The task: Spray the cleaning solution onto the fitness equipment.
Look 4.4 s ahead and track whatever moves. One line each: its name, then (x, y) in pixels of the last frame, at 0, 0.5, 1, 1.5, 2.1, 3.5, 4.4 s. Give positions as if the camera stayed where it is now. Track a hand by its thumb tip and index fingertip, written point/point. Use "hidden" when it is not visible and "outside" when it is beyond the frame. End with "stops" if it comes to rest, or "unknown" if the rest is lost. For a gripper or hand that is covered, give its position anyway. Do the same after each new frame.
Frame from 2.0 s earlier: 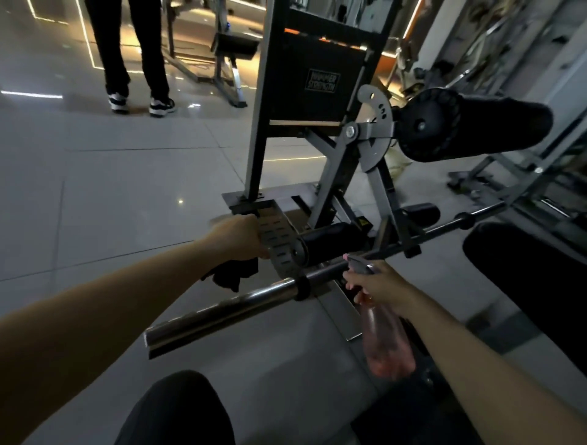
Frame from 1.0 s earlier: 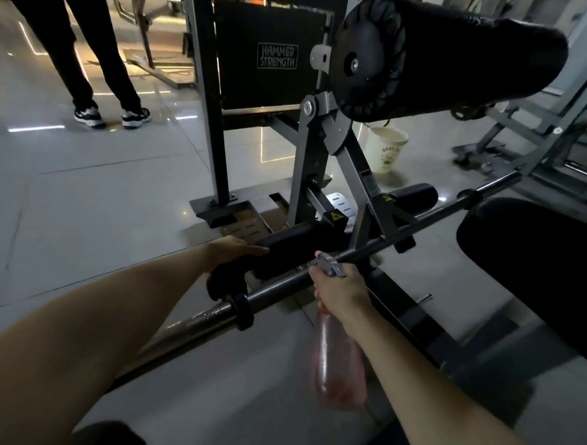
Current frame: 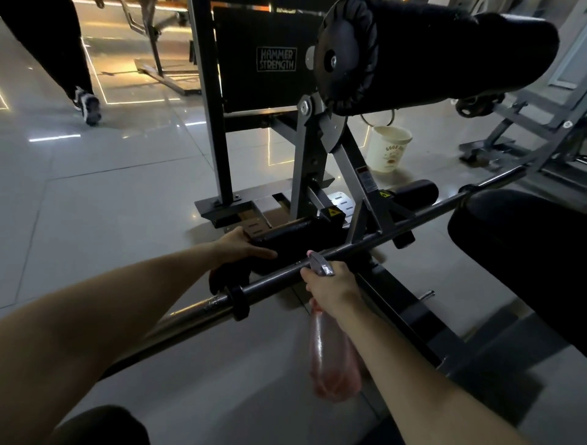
pink spray bottle: (333, 349) (332, 337) (334, 345) (330, 349) (332, 338) (328, 345) (343, 341)
left hand: (278, 257)/(267, 249) (274, 260)/(268, 247) (272, 258)/(262, 247) (272, 260)/(257, 244) (271, 244)/(260, 252) (275, 241)/(263, 250) (269, 238)/(254, 254)
right hand: (303, 265)/(309, 272) (302, 259)/(308, 263) (300, 276)/(306, 284) (295, 270)/(298, 280) (305, 271)/(310, 278) (296, 275)/(299, 277) (313, 267)/(314, 268)

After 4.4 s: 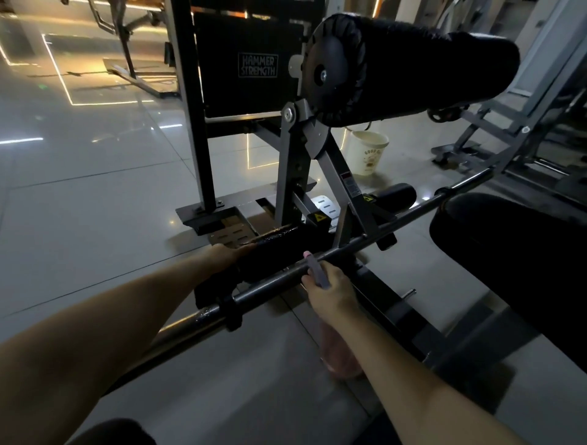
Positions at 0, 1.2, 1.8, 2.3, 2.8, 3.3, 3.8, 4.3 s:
pink spray bottle: (337, 344) outside outside outside outside outside outside outside
black cleaning cloth: (216, 288) (428, 281) (426, 276) (428, 278) (521, 303) outside hidden hidden
small black roller pad: (272, 252) (283, 248) stops
left hand: (259, 245)/(243, 261) (514, 262)/(479, 236) (524, 264)/(483, 233) (515, 264)/(481, 249) (573, 266)/(531, 258) outside outside outside
right hand: (305, 273)/(306, 274) outside outside outside outside outside outside outside

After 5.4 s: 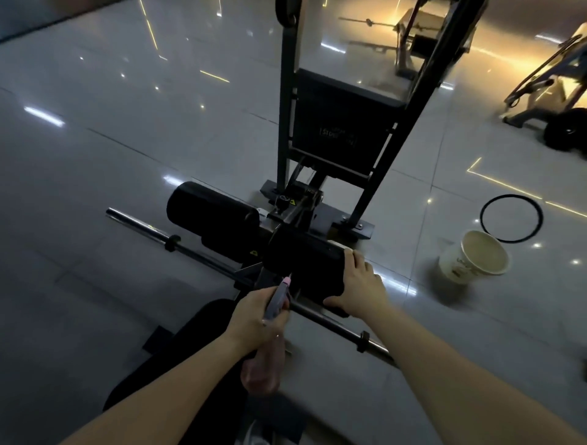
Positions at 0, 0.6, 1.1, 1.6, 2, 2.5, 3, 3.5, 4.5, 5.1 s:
pink spray bottle: (264, 360) (259, 349) (261, 345) (255, 354) (251, 352) (256, 349) (252, 357) (262, 364) (266, 358) (262, 358)
left hand: (284, 312)/(282, 313) (284, 309)/(281, 308) (290, 302)/(282, 301) (286, 310)/(277, 310) (286, 305)/(276, 308) (282, 305)/(276, 305) (283, 306)/(274, 312) (301, 306)/(286, 316) (296, 307)/(285, 310) (294, 294)/(281, 311)
right hand: (324, 299)/(348, 249) (331, 290)/(343, 249) (318, 291)/(337, 246) (318, 293)/(343, 242) (323, 282)/(336, 252) (324, 287)/(335, 253) (320, 296)/(345, 248) (320, 298)/(344, 245) (329, 260)/(341, 255) (335, 251)/(340, 259)

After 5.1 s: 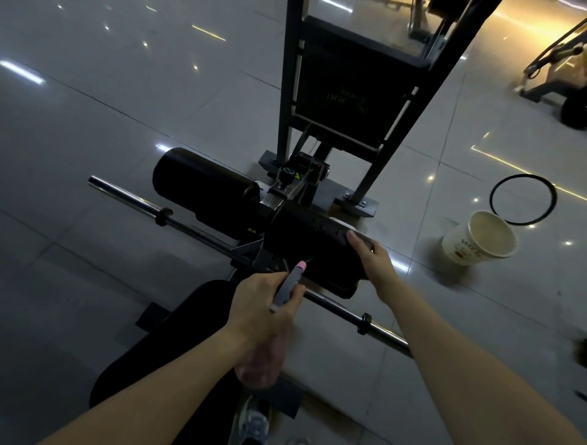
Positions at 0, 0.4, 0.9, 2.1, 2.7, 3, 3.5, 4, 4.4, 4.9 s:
pink spray bottle: (264, 356) (262, 362) (270, 366) (262, 394) (289, 389) (336, 394) (477, 359) (376, 238) (387, 228) (434, 266)
left hand: (300, 284)/(286, 303) (296, 291)/(283, 309) (303, 291)/(289, 313) (299, 322)/(289, 330) (321, 320)/(309, 329) (388, 302)/(358, 313) (503, 308)/(448, 287) (318, 238)/(290, 228) (318, 246)/(272, 206) (320, 249)/(273, 227)
right hand: (346, 234)/(349, 242) (346, 241)/(354, 243) (355, 223)/(348, 248) (354, 230)/(346, 251) (359, 299)/(357, 301) (337, 378)/(344, 303) (440, 316)/(415, 279) (337, 218)/(338, 214) (350, 210)/(355, 207) (400, 244)/(401, 237)

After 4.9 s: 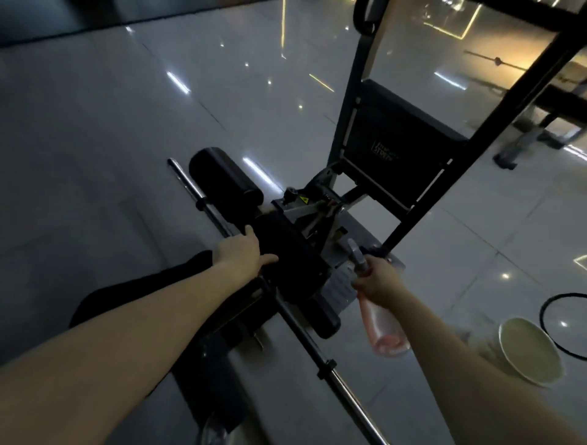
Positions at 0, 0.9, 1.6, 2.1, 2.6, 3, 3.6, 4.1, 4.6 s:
pink spray bottle: (379, 317) outside (370, 393) (388, 411) (383, 408) (368, 381) (416, 438) outside outside
black cleaning cloth: hidden outside (324, 416) (326, 422) (328, 419) (324, 409) (326, 412) (326, 413) (323, 409)
left hand: (276, 255)/(248, 224) (343, 403)/(351, 423) (333, 387)/(331, 395) (343, 395)/(338, 395) (344, 393)/(337, 396) (343, 387)/(331, 382) (345, 389)/(332, 389) (345, 393)/(335, 393) (346, 393)/(331, 386)
right hand: (354, 282)/(358, 277) outside/(355, 423) (337, 373)/(342, 371) (359, 393)/(361, 394) (360, 386)/(364, 391) (345, 361)/(352, 366) (391, 423)/(391, 417) (412, 441)/(406, 434) outside

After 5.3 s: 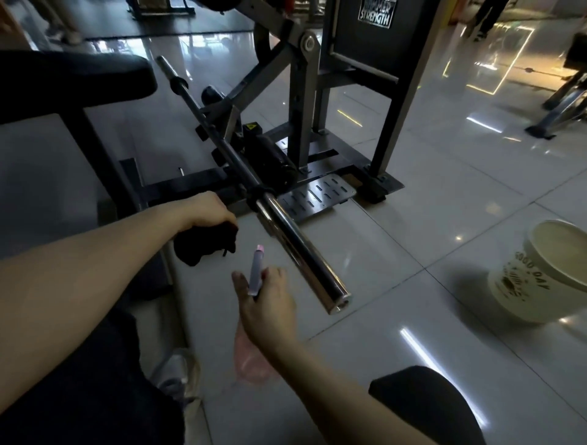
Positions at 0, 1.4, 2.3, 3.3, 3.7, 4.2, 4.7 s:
pink spray bottle: (252, 344) (308, 402) (358, 317) (295, 190) (300, 185) (303, 202) (300, 207)
black cleaning cloth: (204, 242) (248, 260) (240, 222) (226, 170) (242, 172) (237, 180) (231, 165)
left hand: (239, 223)/(232, 227) (297, 245)/(279, 255) (289, 207)/(273, 217) (251, 153)/(250, 154) (274, 161)/(266, 146) (288, 171)/(271, 149) (274, 164)/(260, 157)
right hand: (236, 273)/(254, 285) (277, 340)/(297, 332) (351, 238)/(353, 248) (273, 163)/(272, 161) (286, 153)/(291, 152) (289, 156)/(292, 168) (289, 162)/(282, 170)

